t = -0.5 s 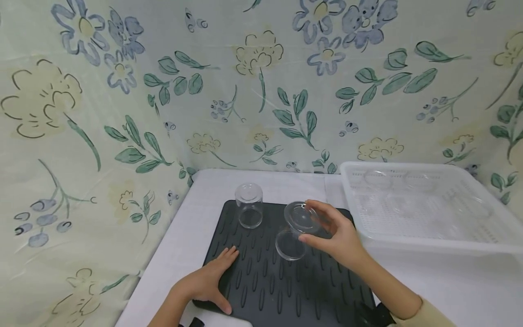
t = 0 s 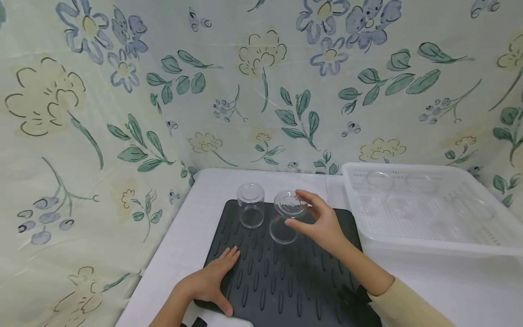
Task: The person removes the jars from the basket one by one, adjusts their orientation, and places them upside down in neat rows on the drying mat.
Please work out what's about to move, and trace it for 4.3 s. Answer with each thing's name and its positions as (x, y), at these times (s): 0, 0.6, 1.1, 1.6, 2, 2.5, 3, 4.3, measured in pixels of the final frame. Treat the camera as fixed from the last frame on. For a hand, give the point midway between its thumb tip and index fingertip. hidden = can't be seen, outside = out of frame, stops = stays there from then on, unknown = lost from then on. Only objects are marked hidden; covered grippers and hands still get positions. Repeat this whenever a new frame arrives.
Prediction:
right hand: (297, 207) (294, 200) (291, 201) (298, 199) (322, 203) (369, 210) (414, 216) (500, 211)

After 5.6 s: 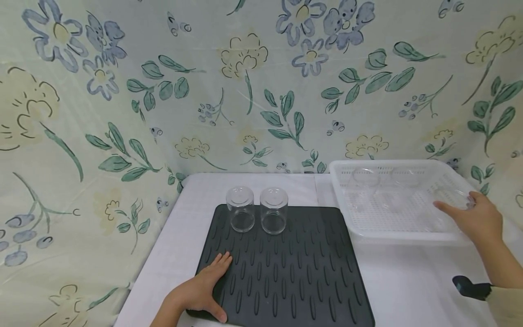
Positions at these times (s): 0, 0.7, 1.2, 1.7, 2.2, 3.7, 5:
clear plastic jar: (449, 208) (447, 206) (445, 204) (439, 203) (428, 202) (374, 207) (331, 236)
right hand: (467, 200) (468, 198) (463, 194) (455, 192) (445, 188) (390, 194) (341, 223)

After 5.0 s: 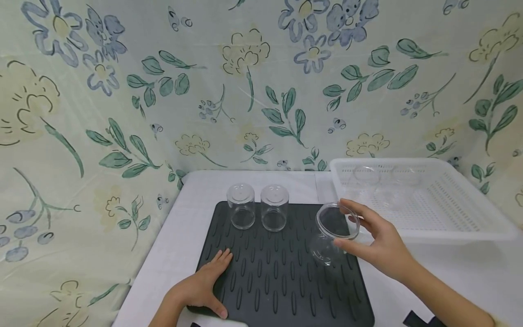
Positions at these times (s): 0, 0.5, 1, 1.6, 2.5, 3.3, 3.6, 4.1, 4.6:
clear plastic jar: (333, 234) (326, 241) (315, 244) (309, 250) (305, 243) (311, 243) (319, 244) stops
right hand: (343, 221) (334, 227) (324, 232) (316, 240) (307, 258) (332, 253) (346, 245) (353, 238) (349, 232)

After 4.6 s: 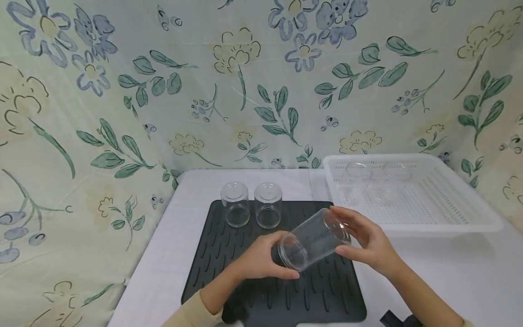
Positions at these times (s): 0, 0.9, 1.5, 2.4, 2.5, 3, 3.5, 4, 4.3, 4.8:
clear plastic jar: (315, 240) (308, 246) (306, 236) (302, 211) (302, 209) stops
left hand: (303, 257) (309, 264) (271, 254) unknown
right hand: (339, 228) (318, 232) (311, 223) (308, 199) (308, 197) (306, 195) (307, 195) (325, 187) (344, 179) (359, 174)

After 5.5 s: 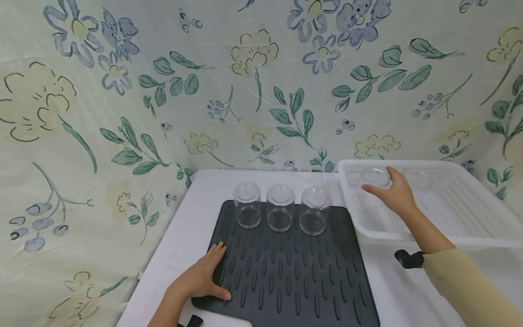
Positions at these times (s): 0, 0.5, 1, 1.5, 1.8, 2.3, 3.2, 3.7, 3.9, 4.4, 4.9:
clear plastic jar: (373, 188) (372, 189) (371, 189) (372, 190) (376, 193) (384, 199) (386, 196) (380, 197) (375, 198) (355, 209) (338, 222)
right hand: (382, 174) (382, 176) (381, 177) (383, 179) (390, 181) (399, 186) (403, 181) (396, 182) (391, 185) (370, 198) (351, 212)

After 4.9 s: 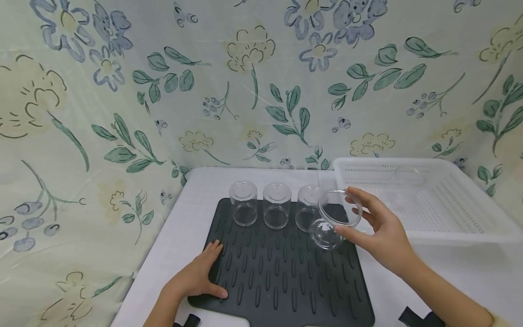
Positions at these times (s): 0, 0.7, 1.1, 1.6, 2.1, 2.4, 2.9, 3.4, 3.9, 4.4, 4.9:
clear plastic jar: (335, 220) (315, 237) (311, 244) (307, 252) (302, 258) (301, 259) (301, 260) (295, 255) stops
right hand: (348, 210) (325, 230) (319, 235) (315, 242) (309, 249) (308, 251) (308, 252) (305, 258) (298, 265) (299, 266) (313, 260)

